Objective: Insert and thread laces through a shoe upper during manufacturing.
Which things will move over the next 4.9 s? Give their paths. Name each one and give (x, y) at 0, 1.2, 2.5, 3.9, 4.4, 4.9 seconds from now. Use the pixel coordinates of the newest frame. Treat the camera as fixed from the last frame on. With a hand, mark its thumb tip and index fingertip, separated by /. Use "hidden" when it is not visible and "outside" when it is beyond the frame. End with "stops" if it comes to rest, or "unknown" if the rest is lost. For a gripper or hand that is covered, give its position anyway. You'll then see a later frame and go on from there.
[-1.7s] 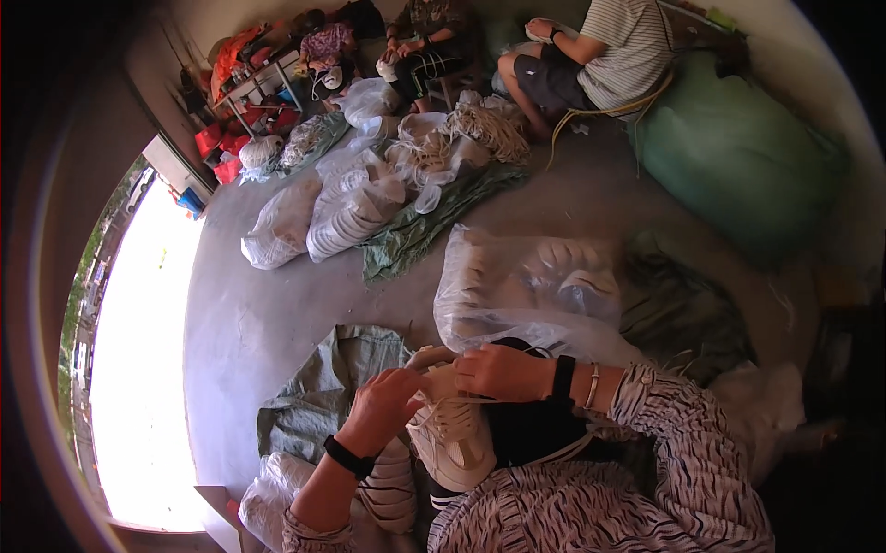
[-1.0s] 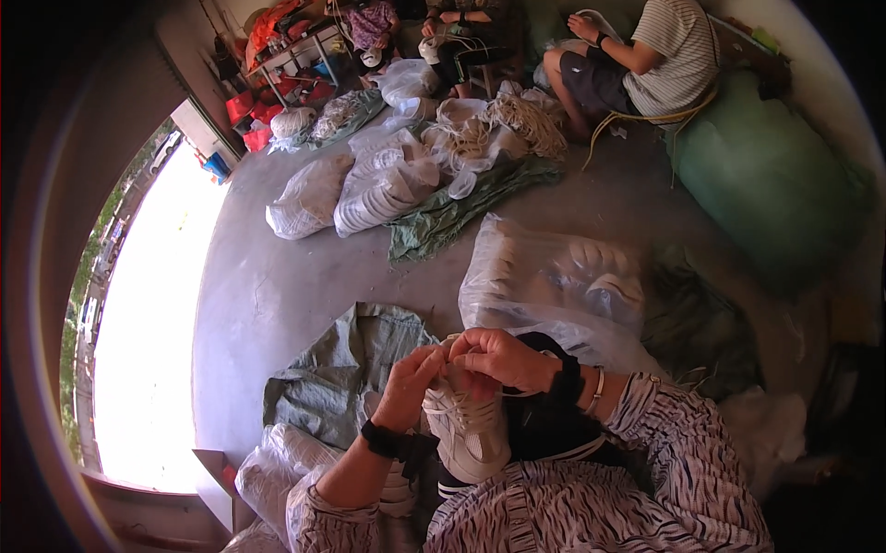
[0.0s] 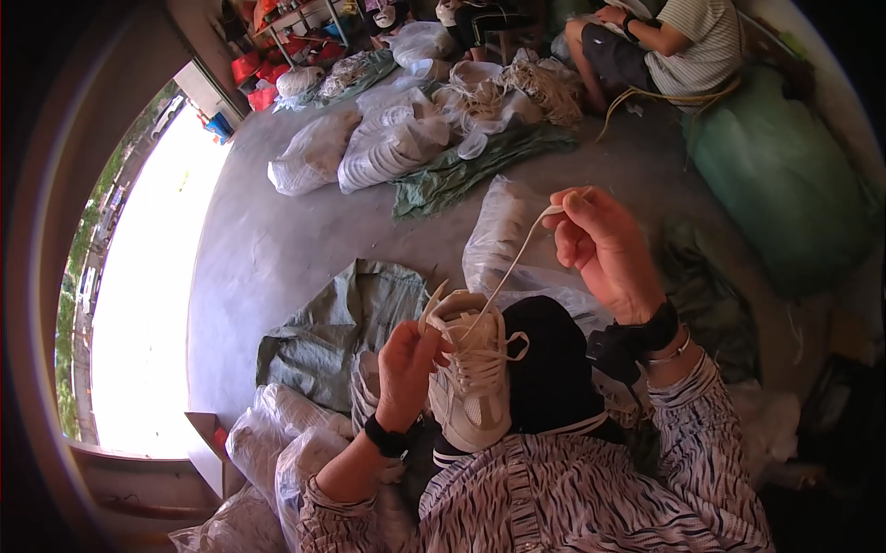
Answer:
left hand: (434, 334)/(439, 334) (438, 349)/(441, 325) (443, 356)/(439, 370) (293, 351)/(314, 344) (273, 353)/(288, 340) (278, 342)/(271, 318)
right hand: (576, 195)/(565, 207) (567, 228)/(553, 228) (517, 330)/(519, 327) (510, 336)/(514, 338) (505, 335)/(506, 328) (501, 331)/(494, 327)

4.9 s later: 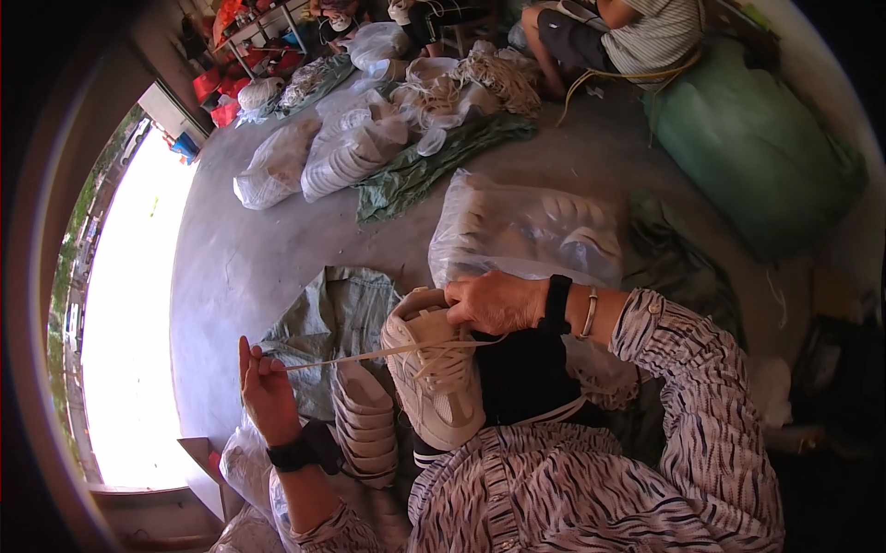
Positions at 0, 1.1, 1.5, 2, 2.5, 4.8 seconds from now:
beige shoe upper: (435, 371) (439, 369) (438, 370) (440, 374) (438, 374) (399, 392)
cream shoelace: (435, 354) (443, 355) (447, 358) (444, 360) (443, 360) (388, 380)
left hand: (250, 357)/(241, 334) (409, 356)/(413, 362) (405, 351)/(416, 362) (408, 341)/(411, 349) (413, 332)/(412, 347) (349, 343)/(364, 340)
right hand: (467, 324)/(459, 321) (471, 328)/(482, 346) (480, 354)/(483, 374) (426, 324)/(421, 320) (437, 309)/(436, 308) unknown

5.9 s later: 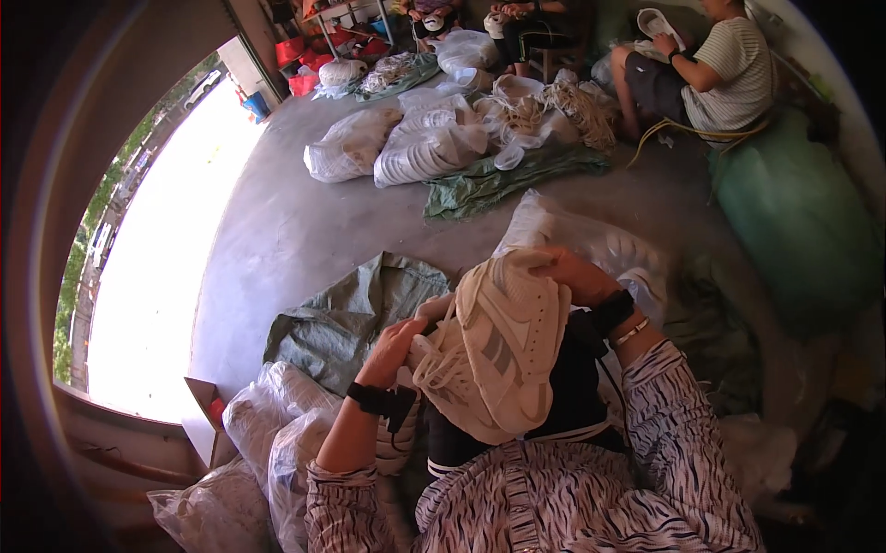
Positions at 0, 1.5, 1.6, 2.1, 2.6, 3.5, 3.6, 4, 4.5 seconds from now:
beige shoe upper: (512, 339) (494, 379) (495, 376) (492, 368) stops
cream shoelace: hidden hidden hidden hidden hidden (551, 378) (564, 383) (542, 393) (538, 369)
left hand: (412, 319)/(428, 323) (497, 366)/(462, 301) (501, 366)/(465, 302) (500, 391)/(521, 373) (522, 388)/(532, 365) (474, 400)/(478, 409) (502, 395)/(502, 396) (522, 398)/(522, 400) (490, 370)/(488, 347)
right hand: (530, 272)/(508, 261) (539, 335)/(534, 328) (537, 336)/(529, 325) (561, 447)/(559, 442) (564, 433)/(565, 429) (609, 287)/(615, 284) (590, 312)/(591, 302) (559, 389)/(550, 381) (550, 364)/(543, 369)

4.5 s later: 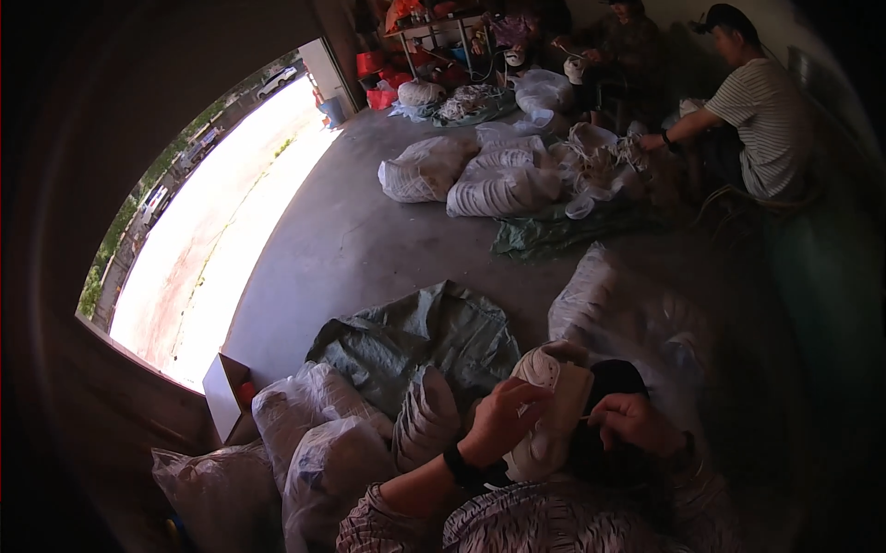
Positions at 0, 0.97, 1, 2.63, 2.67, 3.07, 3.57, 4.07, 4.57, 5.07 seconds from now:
cream shoelace: (586, 418) (560, 390) (558, 390) (560, 430) (561, 431) (556, 431) (564, 437) (545, 426) (566, 436) (576, 435)
left hand: (540, 412)/(542, 391) (546, 434)/(525, 375) (547, 433)/(527, 374) (538, 426)/(527, 371) (537, 426)/(527, 371) (536, 425)/(527, 371) (539, 443)/(530, 392) (527, 432)/(541, 416) (541, 433)/(548, 419) (537, 424)/(540, 429)
right hand: (597, 414)/(589, 418) (568, 382)/(563, 389) (564, 385)/(559, 392) (570, 431)/(571, 427) (570, 431)/(572, 426) (560, 427)/(562, 425) (569, 434)/(574, 429) (554, 429)/(554, 424) (570, 433)/(573, 426) (595, 445)/(593, 443)

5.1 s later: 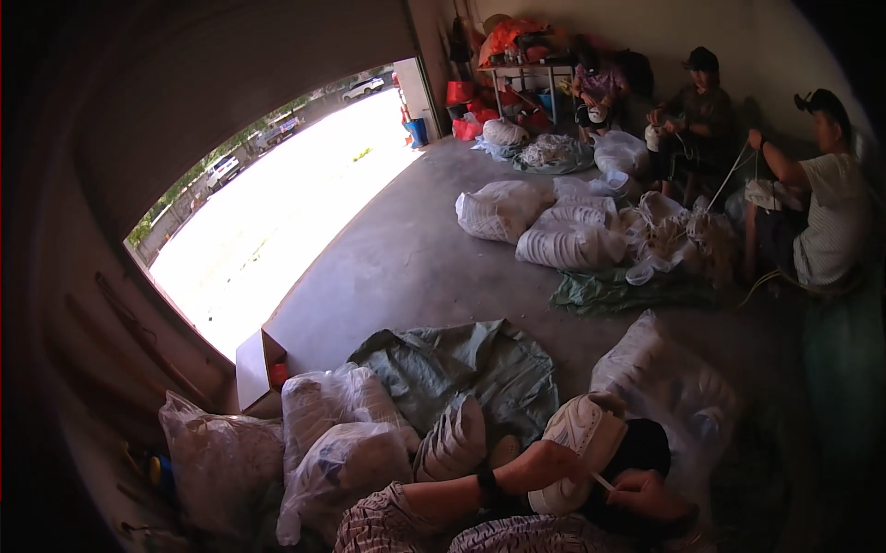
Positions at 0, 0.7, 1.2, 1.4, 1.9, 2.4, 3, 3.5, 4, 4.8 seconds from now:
beige shoe upper: (576, 451) (558, 454) (558, 454) (558, 454) (566, 448) (568, 443) (564, 439) (567, 441) (565, 443) (557, 443)
cream shoelace: (602, 481) (586, 464) (579, 471) (577, 468) (587, 487) (585, 494) (579, 494) (586, 480) stops
left hand: (572, 463)/(572, 469) (261, 349)/(266, 348) (236, 322)/(245, 325) (465, 365)/(476, 378) (594, 468)/(588, 463) (591, 473)/(586, 467) (586, 469)/(582, 462) (585, 469)/(580, 465) (596, 442)/(592, 446) (583, 469)/(573, 461)

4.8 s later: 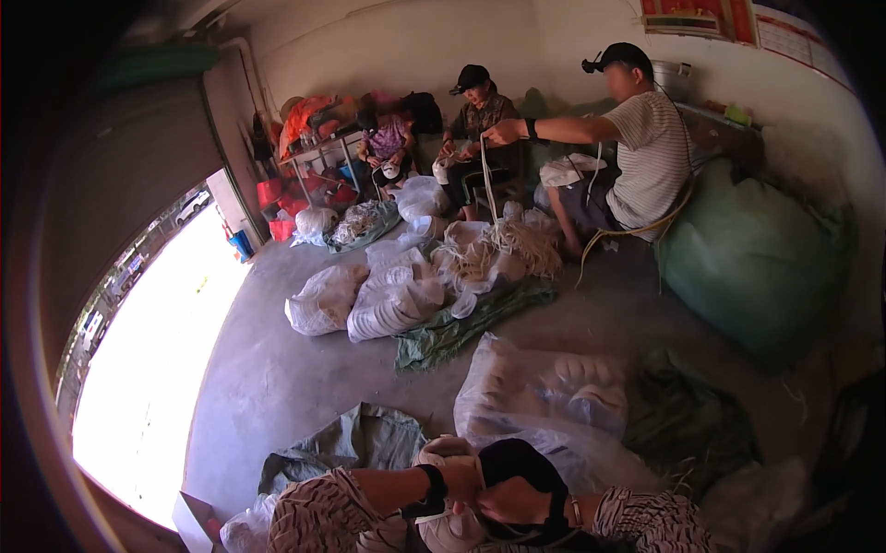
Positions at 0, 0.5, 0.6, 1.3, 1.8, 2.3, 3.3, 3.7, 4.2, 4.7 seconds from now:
cream shoelace: (478, 514) (484, 506) (487, 502) (467, 483) (492, 503) (474, 511) (467, 504) (473, 512) (482, 513) (471, 487)
left hand: (476, 505)/(465, 502) (478, 499)/(473, 496) (480, 500)/(471, 499) (468, 475)/(470, 476) (437, 469)/(446, 464) (444, 518)/(445, 527) (457, 507)/(454, 513) (462, 506)/(455, 495) (464, 499)/(471, 481) (456, 497)/(452, 479)
right hand: (480, 510)/(486, 505) (486, 512)/(482, 502) (487, 510)/(481, 502) (470, 495)/(473, 497) (716, 351)/(709, 364) (491, 514)/(496, 522) (469, 493)/(469, 502) (470, 504)/(464, 499) (474, 498)/(467, 490) (490, 390)/(494, 401)

